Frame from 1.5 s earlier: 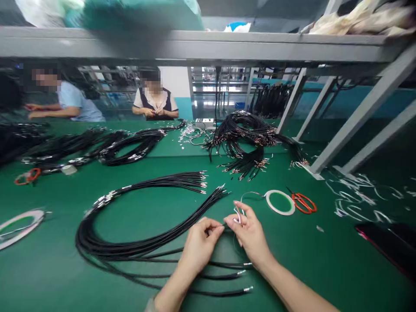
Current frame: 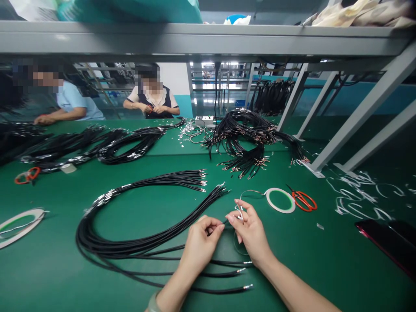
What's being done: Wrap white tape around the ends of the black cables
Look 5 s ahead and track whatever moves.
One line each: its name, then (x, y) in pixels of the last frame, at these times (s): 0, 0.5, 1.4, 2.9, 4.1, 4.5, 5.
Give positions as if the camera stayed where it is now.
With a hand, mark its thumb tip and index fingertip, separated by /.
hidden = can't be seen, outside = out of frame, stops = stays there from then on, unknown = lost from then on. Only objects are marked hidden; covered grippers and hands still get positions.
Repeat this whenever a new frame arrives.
white tape strip: (240, 212) (230, 213) (230, 222) (234, 225) (235, 230) stops
left hand: (223, 225)/(223, 228) (226, 222)/(224, 223) (228, 227)/(232, 233) (222, 223)/(223, 212) (226, 229)/(230, 224) (227, 230)/(234, 224) (226, 227)/(231, 220)
right hand: (231, 215)/(236, 202) (237, 216)/(230, 204) (230, 222)/(223, 215) (235, 215)/(233, 218) (232, 220)/(234, 227) (233, 220)/(235, 228) (232, 220)/(232, 225)

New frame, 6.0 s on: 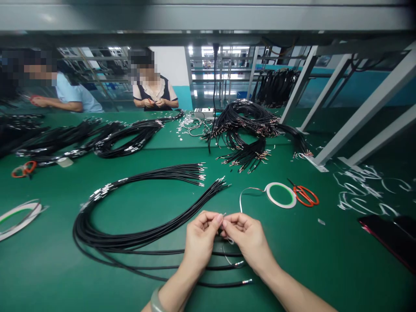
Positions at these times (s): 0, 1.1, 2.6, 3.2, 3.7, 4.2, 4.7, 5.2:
right hand: (222, 222)/(222, 223) (227, 218)/(227, 223) (228, 219)/(230, 227) (227, 219)/(228, 226) (227, 220)/(227, 227) (227, 219)/(227, 226) (227, 218)/(228, 224) (227, 217)/(226, 223)

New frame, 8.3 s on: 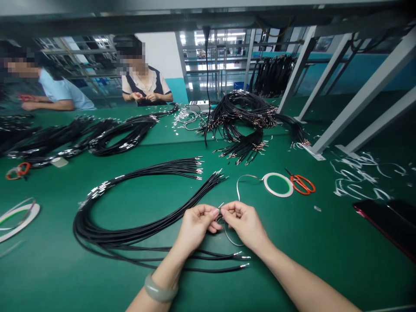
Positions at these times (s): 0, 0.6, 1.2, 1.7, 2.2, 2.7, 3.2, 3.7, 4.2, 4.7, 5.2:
black cable: (218, 209) (217, 209) (217, 212) (215, 207) (217, 207) (219, 209) (218, 211) (229, 278) hidden hidden hidden
black cable: hidden hidden hidden hidden hidden hidden hidden hidden (177, 212) (184, 204) (194, 210)
white tape strip: (226, 215) (225, 215) (225, 215) (226, 212) (230, 210) (234, 209) (234, 209) (237, 195) (235, 194) (232, 195) (231, 198)
left hand: (222, 211)/(219, 214) (219, 209)/(220, 217) (217, 210)/(219, 222) (217, 208)/(219, 216) (221, 211)/(218, 209) (221, 211)/(220, 215) (219, 212)/(219, 220) (238, 279)/(236, 266) (171, 215)/(177, 210) (179, 209)/(182, 208) (189, 214)/(192, 217)
right hand: (222, 211)/(222, 213) (222, 210)/(221, 213) (221, 211)/(220, 215) (226, 204)/(225, 208) (229, 203)/(231, 207) (225, 206)/(235, 204) (222, 209)/(233, 205) (239, 195)/(241, 192) (231, 197)/(232, 196) (227, 199)/(228, 199) (230, 195)/(231, 196)

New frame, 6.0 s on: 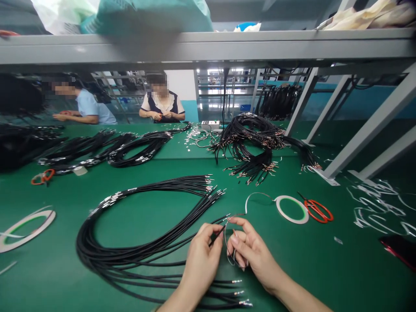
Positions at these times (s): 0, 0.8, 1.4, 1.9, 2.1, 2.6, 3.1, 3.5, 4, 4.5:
black cable: (219, 232) (215, 227) (212, 227) (216, 226) (217, 226) (215, 225) (220, 221) (219, 220) (217, 220) (217, 217)
white tape strip: (230, 218) (231, 214) (226, 208) (234, 223) (235, 223) (232, 218) (238, 213) stops
smartphone with red edge: (401, 253) (401, 253) (401, 253) (401, 253) (401, 253) (401, 253) (401, 253) (401, 253) (401, 253) outside
small white tape scrap: hidden hidden hidden hidden hidden (240, 230) (318, 184) (328, 194) stops
left hand: (222, 234)/(227, 231) (216, 223)/(209, 214) (212, 219)/(206, 214) (226, 237)/(231, 243) (226, 237)/(230, 244) (225, 236)/(226, 245) (224, 238)/(225, 242) (222, 235)/(222, 237) (222, 234)/(221, 236) (221, 233)/(218, 230)
right hand: (234, 234)/(229, 223) (249, 224)/(249, 210) (243, 233)/(234, 218) (244, 225)/(242, 241) (245, 225)/(241, 236) (244, 228)/(244, 237) (316, 183)/(309, 183) (339, 191)/(336, 189) (342, 194)/(339, 197) outside

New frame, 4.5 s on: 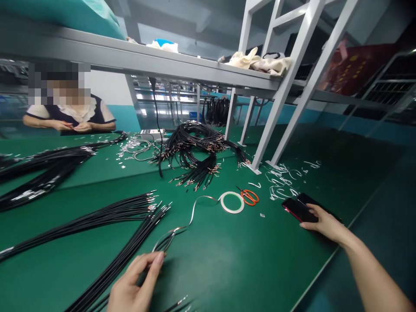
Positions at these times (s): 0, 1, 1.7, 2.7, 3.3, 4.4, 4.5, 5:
white tape strip: (186, 227) (187, 226) (186, 235) (187, 233) (175, 245) (177, 254) (177, 253) (180, 257)
smartphone with red edge: (302, 212) hidden (295, 222) stops
left hand: (164, 264)/(162, 260) (166, 259)/(163, 257) (167, 258)/(173, 258) (164, 257)/(170, 256) (175, 265)/(178, 267) (166, 275)/(174, 268) (165, 274)/(172, 269) (170, 274)/(179, 270)

